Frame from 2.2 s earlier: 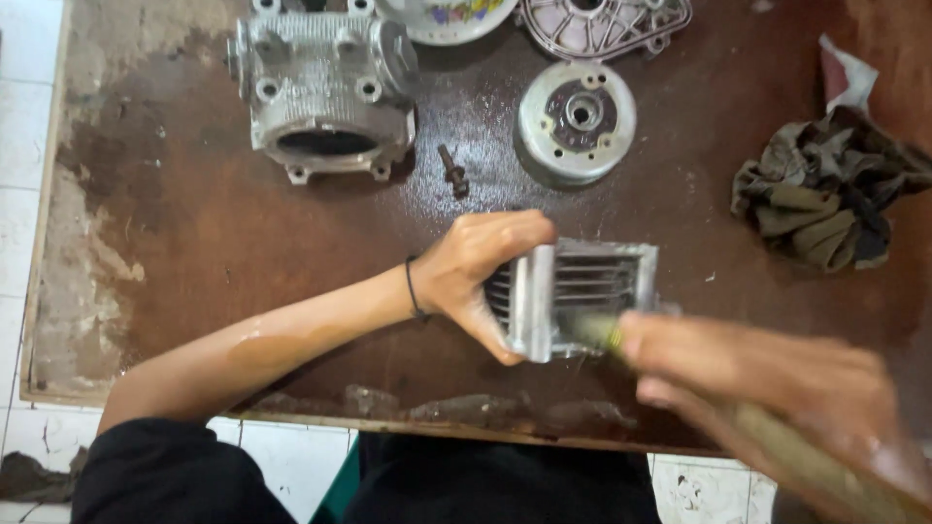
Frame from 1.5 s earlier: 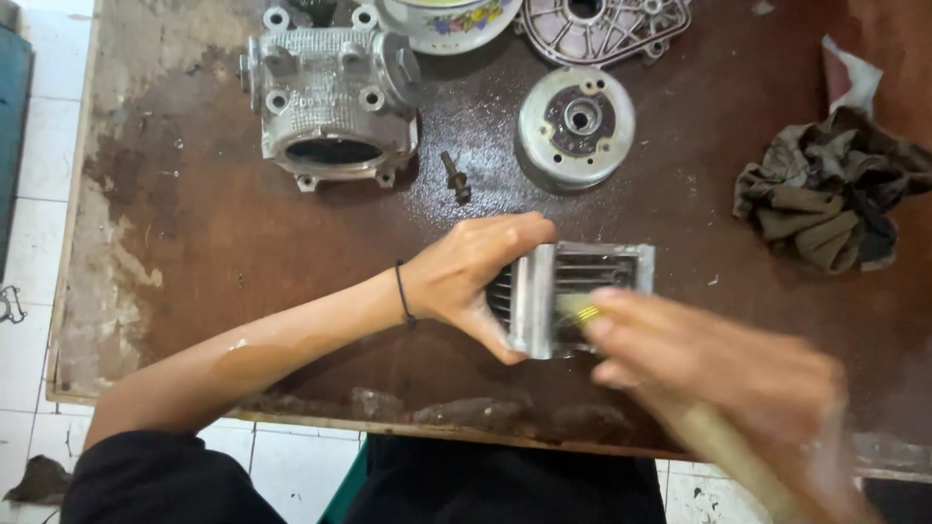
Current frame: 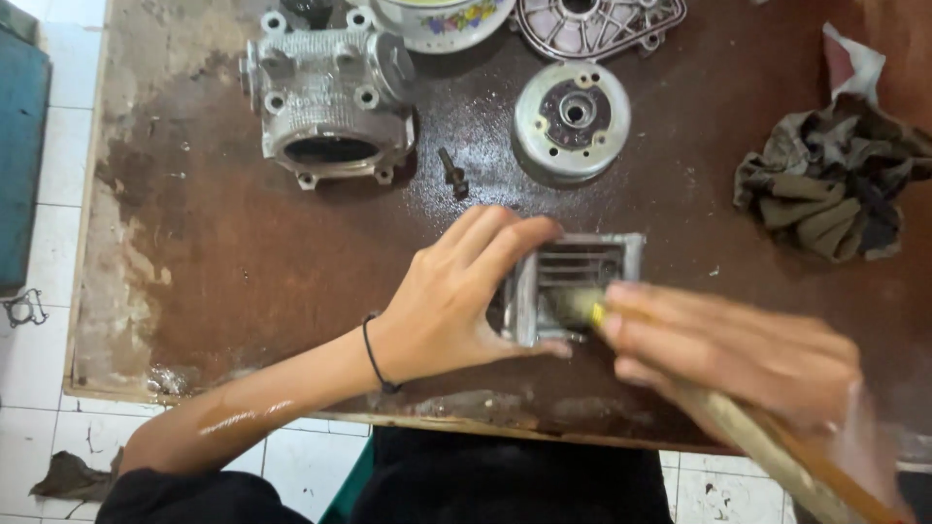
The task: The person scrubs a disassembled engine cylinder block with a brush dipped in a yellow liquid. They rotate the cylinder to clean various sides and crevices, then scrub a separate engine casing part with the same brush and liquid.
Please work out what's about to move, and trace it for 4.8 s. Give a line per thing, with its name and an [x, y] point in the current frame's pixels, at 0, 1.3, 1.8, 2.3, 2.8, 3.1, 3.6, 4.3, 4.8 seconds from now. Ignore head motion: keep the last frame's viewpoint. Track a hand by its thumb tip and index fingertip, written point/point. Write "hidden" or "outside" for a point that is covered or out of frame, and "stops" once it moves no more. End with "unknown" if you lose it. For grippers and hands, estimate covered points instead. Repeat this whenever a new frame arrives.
finned metal engine cylinder block: [569, 290] [578, 295] [567, 291] [576, 302] [575, 298] [574, 286] [568, 317] [562, 314] [558, 312]
wooden paintbrush with red tip: [735, 415] [686, 431] [725, 416] [678, 454] [621, 460] [613, 437] [637, 295] [399, 261] [398, 165]
left hand: [561, 352]/[550, 234] [556, 349]/[557, 244] [549, 355]/[542, 230] [553, 354]/[550, 240] [549, 351]/[551, 232] [548, 355]/[547, 236] [557, 356]/[546, 233] [510, 181]/[480, 182] [515, 343]/[525, 260]
right hand: [625, 400]/[595, 359] [608, 369]/[604, 330] [610, 423]/[599, 376] [610, 406]/[606, 371] [573, 428]/[562, 389] [562, 411]/[545, 361] [560, 281]/[562, 228] [426, 308]/[466, 274] [446, 251]/[477, 209]

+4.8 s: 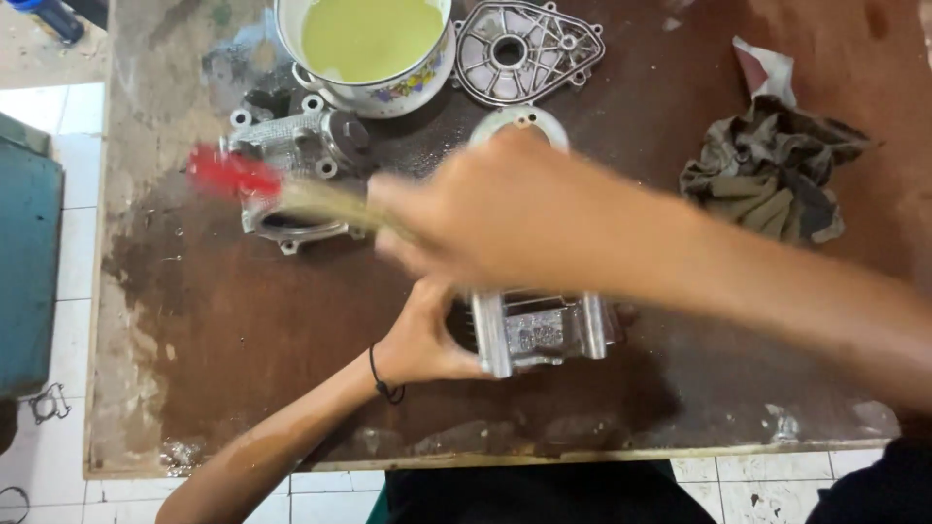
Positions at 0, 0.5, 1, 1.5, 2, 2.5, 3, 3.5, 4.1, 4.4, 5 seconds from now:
finned metal engine cylinder block: [536, 323] [521, 293] [556, 259] [547, 296] [538, 331] [533, 311] [525, 325] [527, 319] [529, 288] [521, 308] [520, 301]
wooden paintbrush with red tip: [357, 213] [471, 471] [377, 312] [369, 309] [316, 238] [343, 201] [354, 198] [391, 167] [458, 410] [500, 458] [554, 423]
left hand: [501, 358]/[499, 280] [500, 360]/[494, 260] [495, 357]/[488, 259] [470, 317]/[481, 251] [488, 366]/[482, 257] [489, 341]/[477, 255] [475, 361]/[469, 256] [496, 358]/[494, 268] [492, 360]/[493, 282] [489, 375]/[501, 257] [489, 373]/[495, 251]
right hand: [407, 278]/[432, 239] [475, 414]/[481, 400] [402, 362]/[434, 330] [378, 331]/[413, 303] [370, 281]/[384, 273] [354, 279]/[385, 239] [362, 268]/[413, 250] [384, 249]/[420, 230] [417, 386]/[461, 347] [508, 471]/[550, 463] [529, 444]/[511, 390]

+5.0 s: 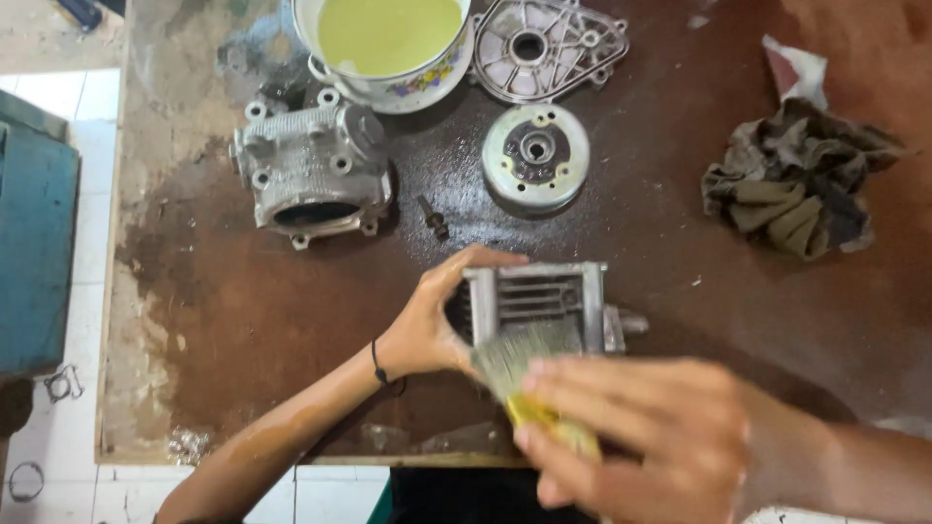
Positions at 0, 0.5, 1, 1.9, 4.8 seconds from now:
finned metal engine cylinder block: [534, 310] [521, 323] [522, 319] [546, 320] [538, 258]
wooden paintbrush with red tip: [568, 444] [714, 369] [674, 361] [681, 311] hidden
left hand: [500, 383]/[509, 258] [510, 379]/[519, 267] [513, 375]/[520, 263] [518, 383]/[532, 269] [520, 324]/[500, 218]
right hand: [541, 463]/[524, 408] [599, 360]/[563, 304] [590, 374]/[561, 335] [637, 333]/[612, 288] unknown

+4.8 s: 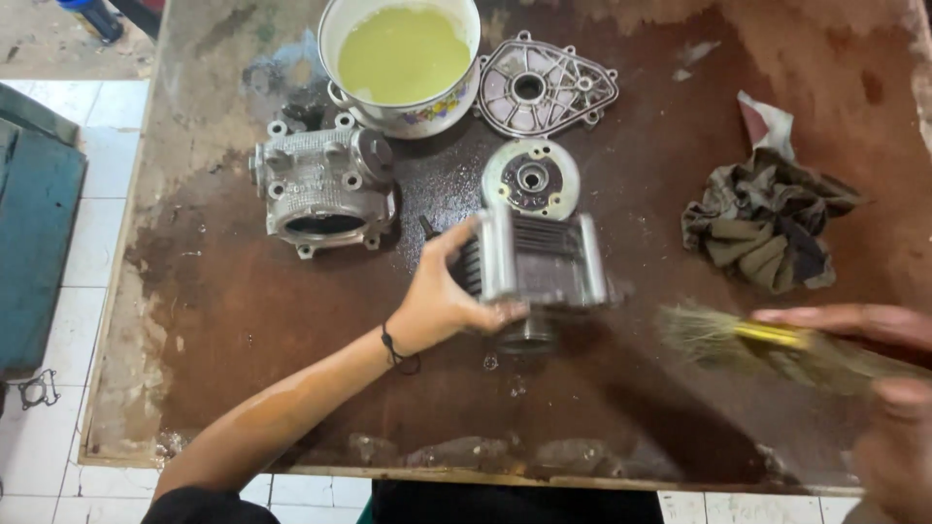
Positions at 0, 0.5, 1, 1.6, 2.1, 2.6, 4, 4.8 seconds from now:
finned metal engine cylinder block: [536, 265] [546, 164] [533, 130] [535, 326] [526, 351] [533, 358] [532, 354] [537, 345]
wooden paintbrush with red tip: hidden hidden [872, 335] [700, 275] [696, 259] [703, 376] [690, 417] [681, 429]
left hand: [517, 325]/[503, 228] [496, 211]/[546, 97] [483, 191]/[535, 81] [506, 386]/[510, 278] [494, 409]/[506, 303] [507, 411]/[520, 300] [530, 417]/[519, 304] [527, 415]/[520, 304]

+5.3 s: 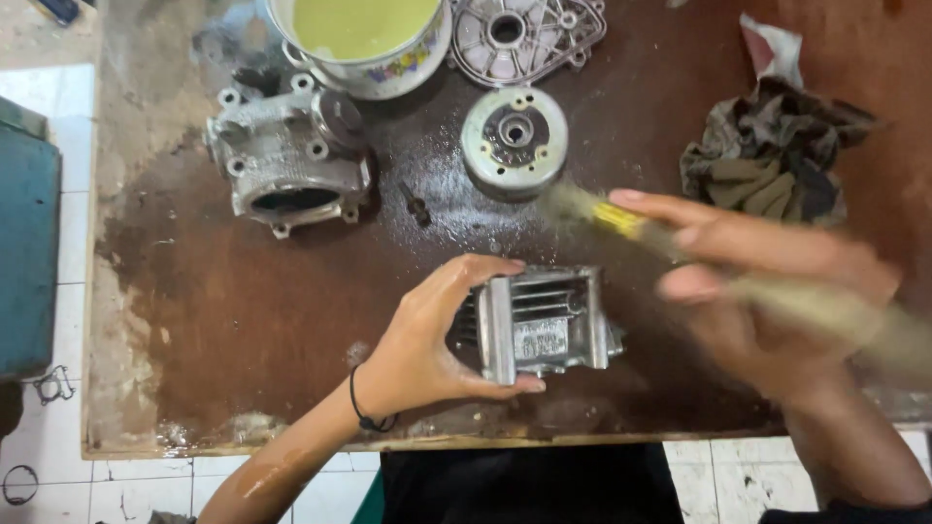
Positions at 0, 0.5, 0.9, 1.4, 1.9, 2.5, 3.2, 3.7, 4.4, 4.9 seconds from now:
wooden paintbrush with red tip: [750, 284] [758, 338] [754, 371] [763, 393] [628, 374] [751, 373] [659, 355] [724, 419] [738, 398] [737, 378]
left hand: [534, 388]/[513, 273] [541, 386]/[534, 273] [546, 378]/[546, 286] [552, 383]/[562, 309] [555, 378]/[561, 304] [553, 377]/[561, 303] [551, 378]/[530, 259] [557, 372]/[543, 252] stops
right hand: [669, 288]/[683, 263] [696, 362]/[699, 333] [715, 373]/[710, 337] [684, 399]/[668, 349] [607, 402]/[590, 353] [699, 374]/[683, 346] [607, 348]/[614, 301] [647, 401]/[626, 349] [648, 392]/[640, 345] [667, 357]/[652, 304]

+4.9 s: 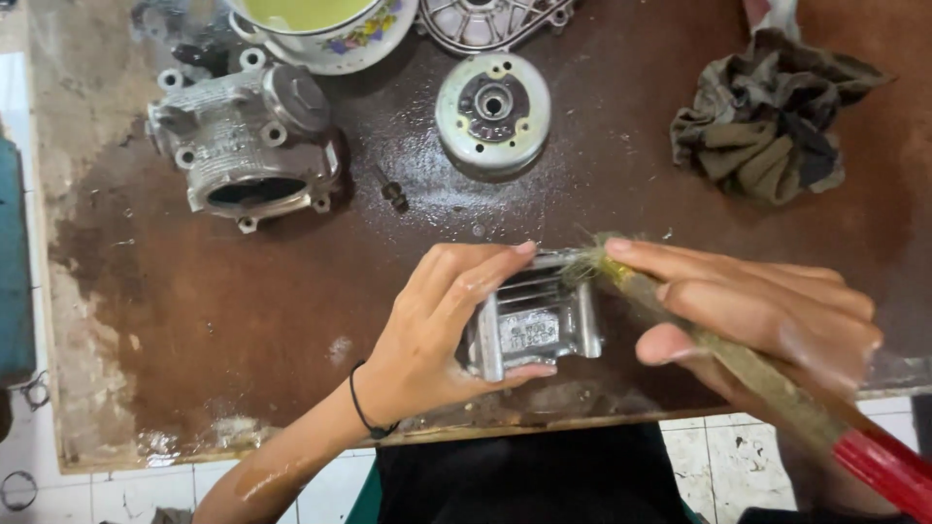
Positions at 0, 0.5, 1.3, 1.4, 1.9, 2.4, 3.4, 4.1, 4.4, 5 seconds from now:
wooden paintbrush with red tip: [743, 371] [745, 403] [738, 312] [744, 359] [747, 352] [752, 358] [761, 362] [751, 303] [759, 288] [749, 258]
left hand: [548, 370]/[524, 248] [548, 372]/[524, 247] [549, 372]/[523, 250] [548, 372]/[522, 248] [544, 371]/[519, 249] [546, 370]/[522, 250] [542, 373]/[517, 255] [543, 366]/[515, 252] [533, 365]/[493, 263] [525, 369]/[492, 266]
right hand: [665, 349]/[647, 291] [657, 393]/[637, 334] [651, 320]/[635, 285] [657, 353]/[633, 313] [673, 365]/[649, 321] [691, 410]/[660, 338] [693, 379]/[660, 354] [683, 287]/[668, 282] [681, 240]/[682, 234] [657, 252]/[671, 234]

